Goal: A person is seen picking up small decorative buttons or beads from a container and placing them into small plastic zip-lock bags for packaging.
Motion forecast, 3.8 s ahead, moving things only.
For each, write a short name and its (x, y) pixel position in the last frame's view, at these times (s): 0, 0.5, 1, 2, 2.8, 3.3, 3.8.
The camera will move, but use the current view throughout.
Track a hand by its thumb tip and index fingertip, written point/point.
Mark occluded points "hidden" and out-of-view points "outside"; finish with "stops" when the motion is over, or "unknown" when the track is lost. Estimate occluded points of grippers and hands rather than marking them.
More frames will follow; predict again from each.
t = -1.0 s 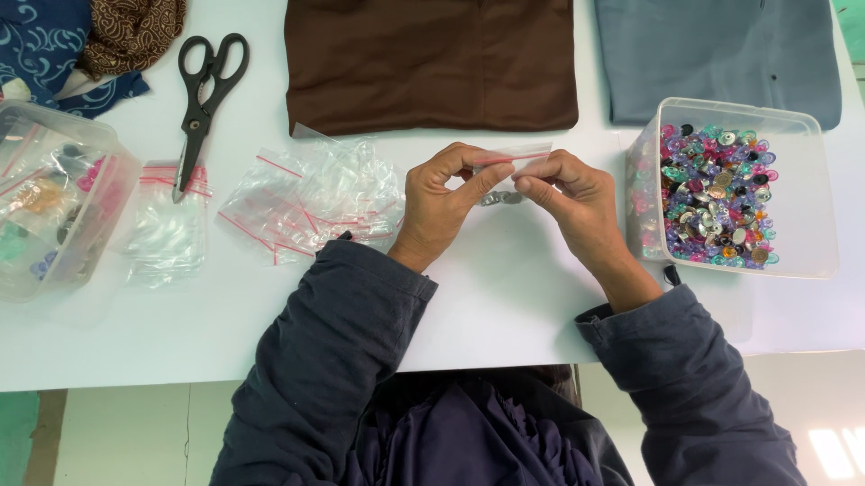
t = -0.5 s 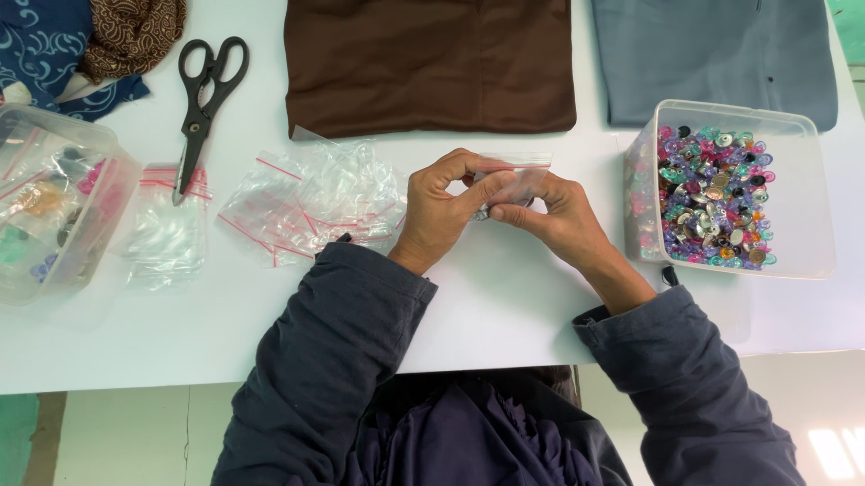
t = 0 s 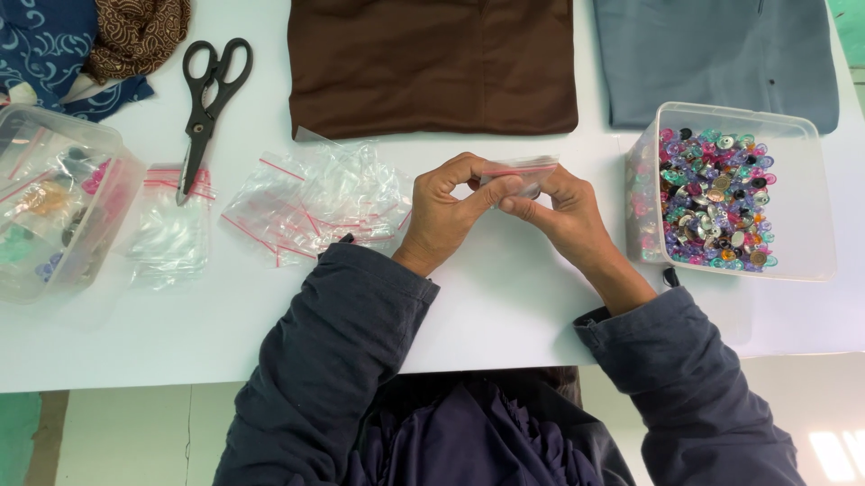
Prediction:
small zip-lock bag with silver buttons: (518, 182) (515, 156) (508, 150) (537, 181) (527, 184) (502, 157) (506, 167)
left hand: (518, 180)/(511, 179) (513, 185)/(507, 160) (506, 175)/(502, 169) (528, 204)/(524, 197) (521, 192)/(517, 190) (500, 164)/(502, 163) (508, 170)/(508, 167)
right hand: (496, 205)/(500, 195) (508, 191)/(506, 182) (531, 172)/(527, 167) (534, 176)/(533, 169) (523, 175)/(524, 166) (517, 180)/(514, 178) (507, 187)/(508, 182)

